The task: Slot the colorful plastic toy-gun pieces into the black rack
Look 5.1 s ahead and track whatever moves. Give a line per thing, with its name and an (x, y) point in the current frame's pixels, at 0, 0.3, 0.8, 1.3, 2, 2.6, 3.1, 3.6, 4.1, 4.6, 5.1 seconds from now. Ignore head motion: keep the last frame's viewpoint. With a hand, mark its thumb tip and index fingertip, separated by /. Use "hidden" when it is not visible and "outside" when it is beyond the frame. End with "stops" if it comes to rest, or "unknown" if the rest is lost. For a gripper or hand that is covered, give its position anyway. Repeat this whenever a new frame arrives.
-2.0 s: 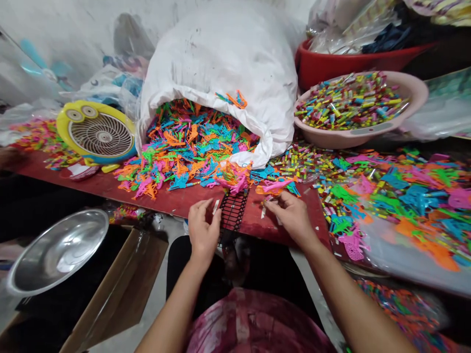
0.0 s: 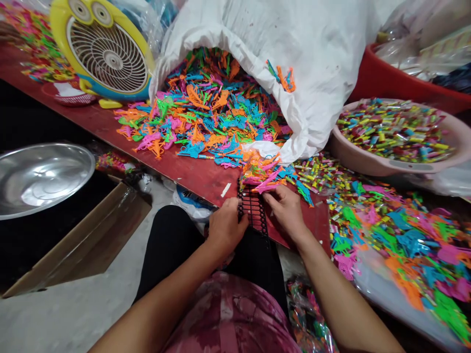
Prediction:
black plastic rack: (252, 206) (253, 206) (253, 205) (250, 205) (250, 205) (252, 203) (255, 207) (278, 213) (274, 212) stops
left hand: (244, 213)/(242, 206) (243, 214)/(242, 205) (244, 214)/(243, 206) (244, 214)/(243, 208) (243, 215)/(242, 208) (241, 209)/(239, 203) (242, 189)/(239, 186) (252, 201)/(248, 203) (255, 197)/(246, 168) (254, 195)/(246, 172) (254, 193)/(246, 173)
right hand: (265, 193)/(261, 193) (264, 193)/(261, 192) (263, 192)/(260, 193) (262, 193)/(260, 190) (262, 192)/(262, 199) (262, 193)/(261, 194) (266, 194)/(263, 190) (266, 188)/(264, 186) stops

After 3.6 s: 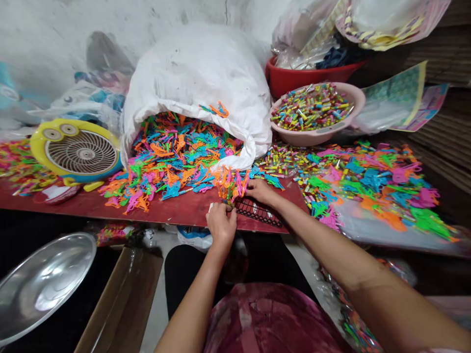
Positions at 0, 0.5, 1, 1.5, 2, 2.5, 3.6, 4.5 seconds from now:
orange and pink toy-gun bunch: (242, 183) (239, 185) (240, 184) (240, 183) (257, 170) (267, 192) (251, 202) (251, 198)
left hand: (233, 210)/(231, 213) (235, 205)/(217, 186) (234, 204)/(219, 189) (233, 203)/(220, 190) (235, 202)/(218, 195) (238, 218)/(222, 208) stops
right hand: (240, 194)/(238, 193) (242, 193)/(239, 192) (242, 192)/(239, 191) (240, 191)/(238, 190) (256, 183)/(260, 187) (256, 206)/(257, 207) (250, 215)/(255, 223) (246, 214)/(254, 221)

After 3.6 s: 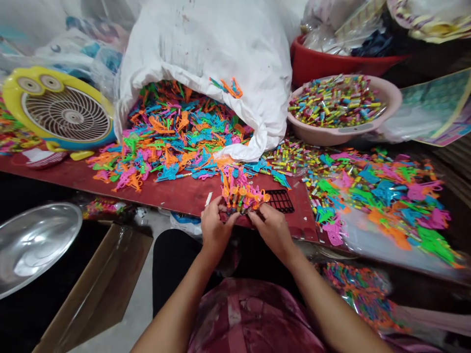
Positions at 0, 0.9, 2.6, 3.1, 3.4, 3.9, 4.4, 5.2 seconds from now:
black plastic rack: (261, 201) (259, 204) hidden (243, 194) (243, 201) (235, 208) (232, 213) (231, 208)
green and blue toy-gun bunch: hidden hidden hidden (355, 183) (361, 177) (264, 174) (262, 192) (253, 192)
right hand: (252, 211)/(256, 221) (248, 210)/(255, 219) (358, 204)/(354, 196) (357, 182)/(356, 184) (355, 179)/(355, 178) (262, 186)/(262, 191) (256, 195)/(252, 198) (247, 197)/(245, 199)

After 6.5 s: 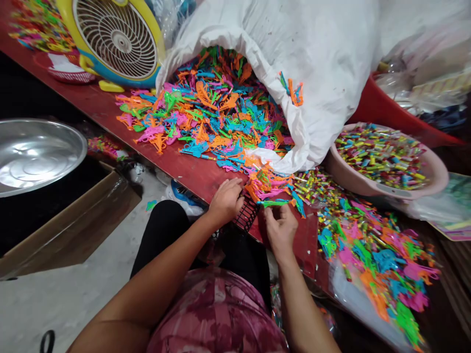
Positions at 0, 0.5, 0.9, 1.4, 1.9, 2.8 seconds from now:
green and blue toy-gun bunch: (275, 203) (275, 202) (271, 204) (275, 203) (276, 203) (265, 200)
left hand: (242, 198)/(244, 191) (243, 198)/(246, 189) (242, 198)/(245, 188) (242, 198)/(246, 189) (242, 198)/(245, 189) (256, 201)/(251, 181)

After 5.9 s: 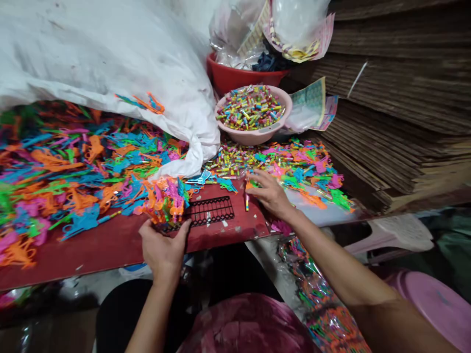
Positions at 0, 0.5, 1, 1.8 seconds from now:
orange toy-gun bunch: (248, 187) (242, 190) (249, 189) (199, 202)
left hand: (188, 220)/(151, 220) (180, 228)/(160, 229) (176, 230)/(166, 232) (173, 232)/(166, 238)
right hand: (254, 192)/(245, 193) (238, 201)/(246, 204) (257, 202)/(256, 202) (194, 218)/(196, 217)

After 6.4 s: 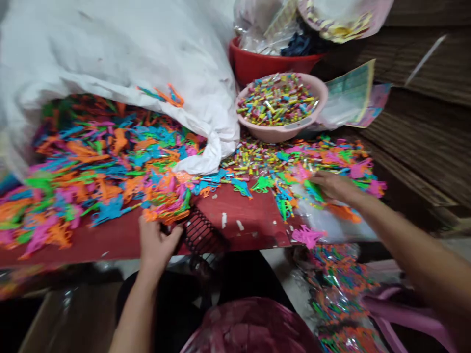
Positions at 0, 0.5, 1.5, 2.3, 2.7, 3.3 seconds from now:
black plastic rack: (189, 231) (183, 238) (179, 235) (178, 237) stops
green and blue toy-gun bunch: (312, 187) (264, 177) (208, 220) (202, 219) (199, 223) (192, 218)
right hand: (320, 186)/(308, 184) (261, 193)/(256, 193) (209, 232)/(215, 232) (194, 230)/(193, 229) (192, 233)/(193, 232) (190, 228)/(201, 231)

